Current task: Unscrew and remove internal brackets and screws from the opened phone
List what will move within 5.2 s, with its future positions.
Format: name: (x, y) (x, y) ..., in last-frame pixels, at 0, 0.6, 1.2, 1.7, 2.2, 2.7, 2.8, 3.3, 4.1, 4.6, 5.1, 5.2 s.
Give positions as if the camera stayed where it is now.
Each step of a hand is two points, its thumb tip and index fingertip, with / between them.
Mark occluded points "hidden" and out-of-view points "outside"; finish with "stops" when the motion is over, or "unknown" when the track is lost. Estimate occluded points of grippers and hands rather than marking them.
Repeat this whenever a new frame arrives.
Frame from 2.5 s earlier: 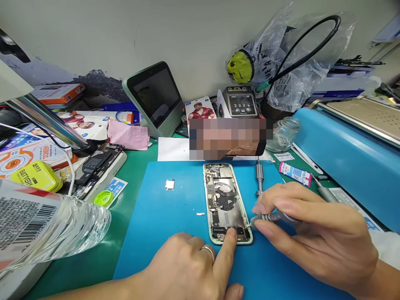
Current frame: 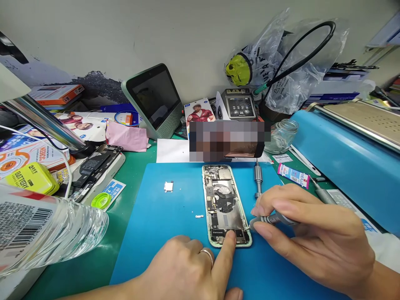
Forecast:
right hand: (261, 217)/(272, 205) (262, 216)/(275, 203) (259, 216)/(270, 202) (258, 216)/(267, 201) (258, 217)/(263, 204) (264, 217)/(265, 206) (266, 219)/(271, 206) (268, 220)/(277, 209) (263, 222)/(279, 209) (266, 218)/(275, 204) (263, 222)/(270, 205) (262, 220)/(269, 203)

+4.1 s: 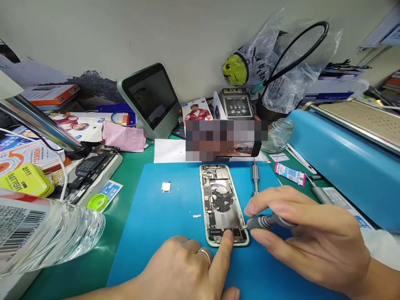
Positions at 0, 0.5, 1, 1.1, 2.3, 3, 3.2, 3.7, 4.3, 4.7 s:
gray precision screwdriver: (269, 221) (268, 219) (268, 219) (268, 217) (268, 216) (266, 215) (266, 214) (268, 211) stops
right hand: (259, 220)/(273, 208) (262, 216)/(270, 203) (260, 220)/(265, 203) (259, 219)/(264, 202) (266, 219)/(267, 200) (260, 218)/(268, 196) (257, 216)/(270, 192) (254, 212)/(259, 193) (255, 210)/(262, 192) (256, 209)/(271, 193)

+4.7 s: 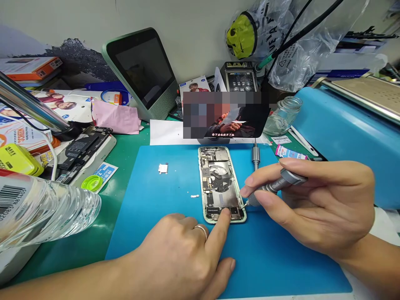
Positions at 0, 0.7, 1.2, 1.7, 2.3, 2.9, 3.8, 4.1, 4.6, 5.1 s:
gray precision screwdriver: (276, 185) (279, 182) (287, 172) (270, 179) (260, 203) (259, 204) (259, 211) (260, 209) stops
right hand: (259, 187)/(285, 161) (261, 187)/(286, 151) (266, 180)/(289, 146) (259, 180)/(247, 178) (240, 224)/(232, 206) (241, 222)/(229, 204) (241, 222)/(228, 211) (240, 221)/(229, 211) (240, 217)/(230, 209) (240, 216)/(230, 209)

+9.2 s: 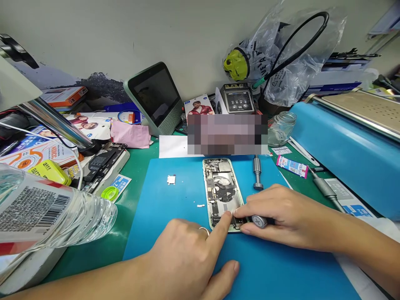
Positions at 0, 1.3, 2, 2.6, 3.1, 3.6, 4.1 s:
left hand: (231, 260)/(230, 215) (231, 257)/(230, 213) (231, 256)/(232, 225) (229, 246)/(227, 232) (228, 243)/(225, 233) (227, 245)/(225, 234) (226, 250)/(217, 258)
right hand: (243, 224)/(232, 220) (243, 226)/(232, 221) (243, 231)/(232, 225) (244, 233)/(230, 220) (242, 230)/(231, 223) (243, 230)/(236, 226) (245, 225)/(236, 219)

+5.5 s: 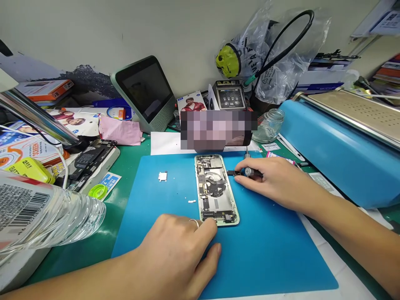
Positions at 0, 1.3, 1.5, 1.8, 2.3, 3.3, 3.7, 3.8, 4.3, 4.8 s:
gray precision screwdriver: (247, 155) (247, 155) (247, 155) (248, 168) (245, 173) (258, 165) (262, 172) (262, 173) (255, 167) (251, 168)
right hand: (236, 175)/(234, 175) (248, 170)/(262, 183) (250, 171)/(267, 183) (252, 170)/(245, 170) (249, 174)/(245, 175) (256, 165)/(250, 166) (256, 172)/(249, 172) (256, 172)/(248, 171) (255, 171)/(254, 147) (250, 171)/(242, 153)

